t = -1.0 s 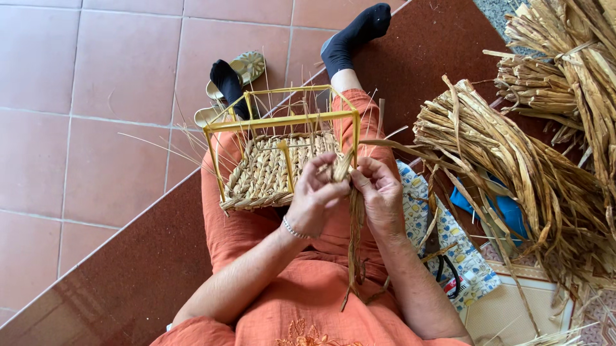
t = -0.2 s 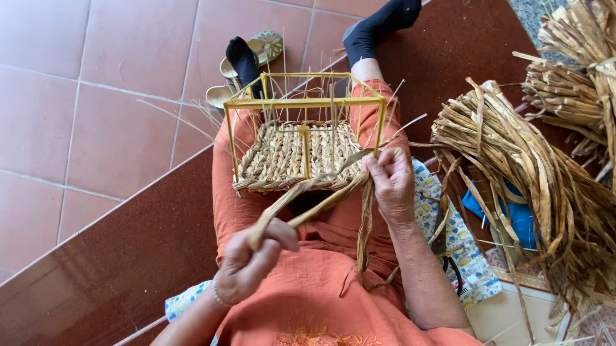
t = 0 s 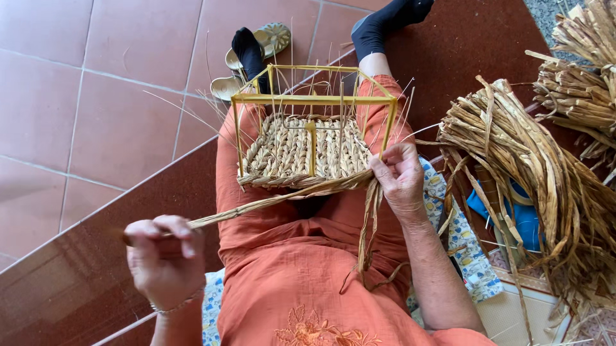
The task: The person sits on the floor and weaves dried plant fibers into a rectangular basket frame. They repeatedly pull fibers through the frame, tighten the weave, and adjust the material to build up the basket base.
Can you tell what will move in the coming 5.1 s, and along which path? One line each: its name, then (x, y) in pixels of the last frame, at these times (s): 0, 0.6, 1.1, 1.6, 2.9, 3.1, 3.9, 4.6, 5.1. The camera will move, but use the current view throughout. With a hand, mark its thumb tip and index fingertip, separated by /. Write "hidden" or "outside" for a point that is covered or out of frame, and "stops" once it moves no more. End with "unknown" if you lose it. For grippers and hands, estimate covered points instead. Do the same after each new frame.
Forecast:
dried plant fiber strand: (265, 203) (283, 186) (260, 191) (271, 187) (259, 182) (264, 192) (278, 182) (239, 184) (267, 191)
dried plant fiber strand: (368, 229) (356, 252) (305, 186) (331, 199) (251, 206) (237, 233) (291, 206) (228, 175) (271, 181)
left hand: (132, 236)/(159, 239) (350, 243)/(381, 220) (330, 178)/(334, 167) (353, 166)/(338, 144) (317, 183)/(314, 178) (320, 210)/(322, 199) (306, 219)/(301, 200) (298, 184)/(302, 167) (343, 150)/(339, 144)
right hand: (374, 161)/(386, 154) (358, 164)/(359, 159) (363, 177)/(357, 168) (375, 177)/(368, 168) (353, 173)/(358, 170) (353, 163)/(364, 167) (359, 157)/(373, 136) (347, 178)/(344, 166) (357, 177)/(352, 165)

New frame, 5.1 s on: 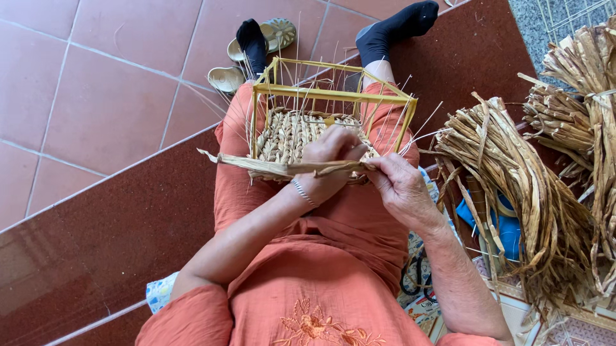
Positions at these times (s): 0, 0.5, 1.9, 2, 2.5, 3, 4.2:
dried plant fiber strand: (279, 178) (273, 180) (231, 164) (232, 163) (270, 174) (255, 169) (250, 190)
dried plant fiber strand: (284, 168) (292, 158) (260, 183) (261, 184) (293, 140) (283, 151) (330, 193)
left hand: (361, 145)/(357, 140) (337, 208)/(339, 178) (330, 188)/(329, 178) (327, 192)/(326, 186) (325, 210)/(338, 190) (339, 160)/(339, 149) (312, 190)/(314, 177)
right hand: (369, 173)/(367, 162) (358, 174)/(356, 160) (359, 190)/(348, 167) (354, 195)/(347, 169) (351, 176)/(356, 168) (352, 174)/(351, 164) (340, 163)/(349, 164)

